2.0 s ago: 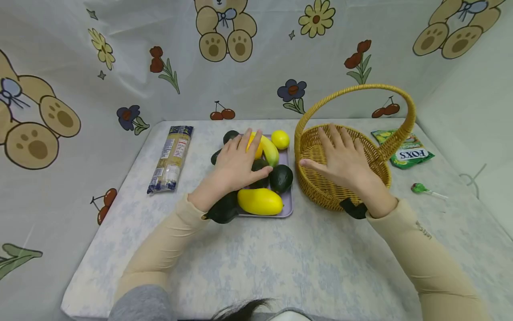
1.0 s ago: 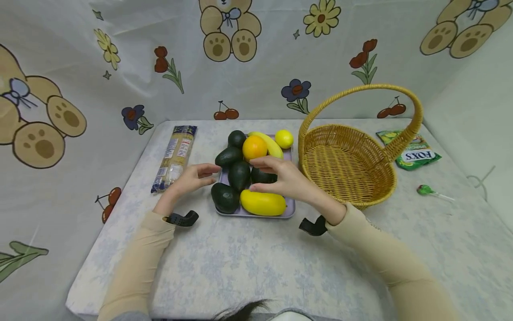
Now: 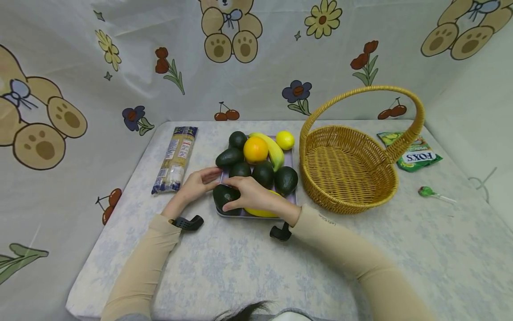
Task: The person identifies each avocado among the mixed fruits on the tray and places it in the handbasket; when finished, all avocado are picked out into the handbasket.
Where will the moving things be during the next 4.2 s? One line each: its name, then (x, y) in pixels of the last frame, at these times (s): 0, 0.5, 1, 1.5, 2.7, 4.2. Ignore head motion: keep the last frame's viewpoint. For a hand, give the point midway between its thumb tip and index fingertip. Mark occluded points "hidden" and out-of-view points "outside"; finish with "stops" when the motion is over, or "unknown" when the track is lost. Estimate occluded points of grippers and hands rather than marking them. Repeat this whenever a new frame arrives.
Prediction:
dark green avocado: (226, 198) (225, 200) (225, 191) (256, 164) (330, 183) (330, 189)
right hand: (225, 196) (224, 200) (227, 191) (261, 163) (335, 181) (330, 160)

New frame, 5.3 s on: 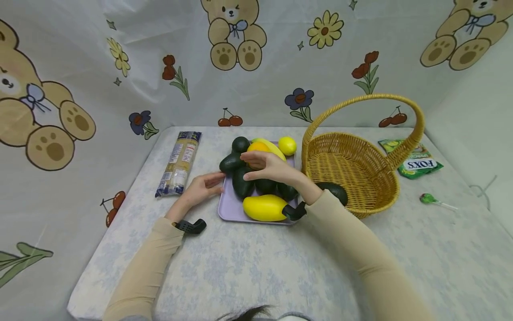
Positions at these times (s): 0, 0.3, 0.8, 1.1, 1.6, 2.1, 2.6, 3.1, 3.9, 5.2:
dark green avocado: (243, 183) (243, 183) (243, 184) (242, 185) (240, 186) (238, 187) (235, 176) (255, 170) (347, 160) (362, 193)
right hand: (246, 166) (243, 170) (244, 176) (244, 179) (244, 183) (242, 184) (240, 175) (260, 168) (356, 161) (367, 189)

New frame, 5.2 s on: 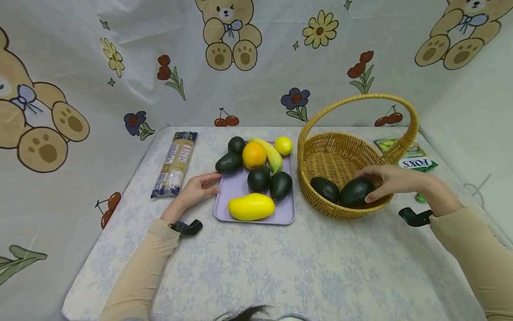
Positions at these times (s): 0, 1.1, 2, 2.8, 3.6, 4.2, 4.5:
dark green avocado: (259, 179) (259, 179) (259, 179) (251, 181) (250, 182) (254, 167) (286, 160)
right hand: (363, 188) (361, 163) (264, 172) (252, 176) (252, 181) (257, 166) (289, 160)

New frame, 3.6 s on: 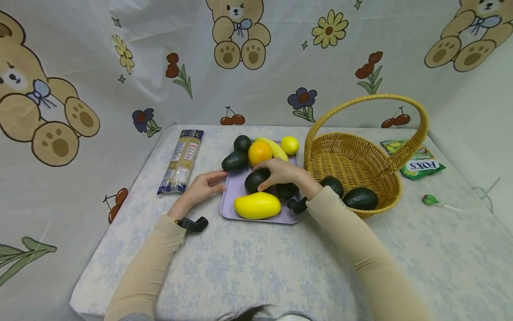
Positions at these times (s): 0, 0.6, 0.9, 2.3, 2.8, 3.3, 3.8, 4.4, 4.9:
dark green avocado: (258, 180) (263, 165) (296, 159) (365, 176) (359, 179) stops
right hand: (258, 180) (264, 165) (297, 159) (366, 173) (359, 176) (359, 173) (346, 167) (291, 183) (290, 184)

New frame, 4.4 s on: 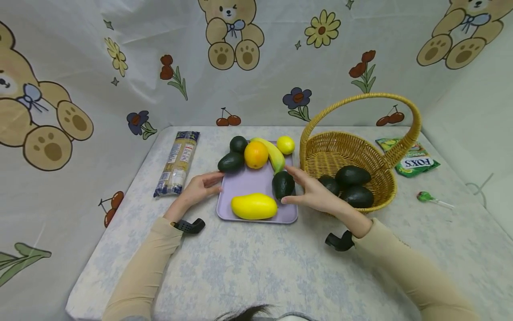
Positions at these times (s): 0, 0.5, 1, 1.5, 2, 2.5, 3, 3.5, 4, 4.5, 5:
dark green avocado: (283, 185) (283, 185) (281, 186) (276, 183) (319, 162) (353, 164) (372, 177) (378, 179) (369, 181) stops
right hand: (287, 182) (286, 183) (283, 186) (280, 185) (325, 163) (361, 163) (379, 176) (384, 179) (384, 179) (384, 175) (359, 148)

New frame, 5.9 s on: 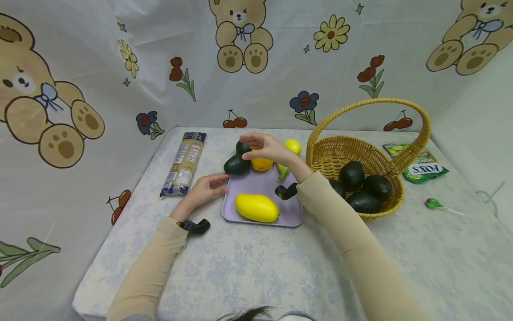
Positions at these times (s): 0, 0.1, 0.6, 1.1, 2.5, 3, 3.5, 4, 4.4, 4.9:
dark green avocado: (237, 165) (237, 165) (236, 164) (237, 164) (233, 150) (279, 156) (343, 176) (352, 179) stops
right hand: (245, 147) (243, 148) (238, 154) (239, 159) (237, 149) (284, 156) (346, 175) (357, 179) stops

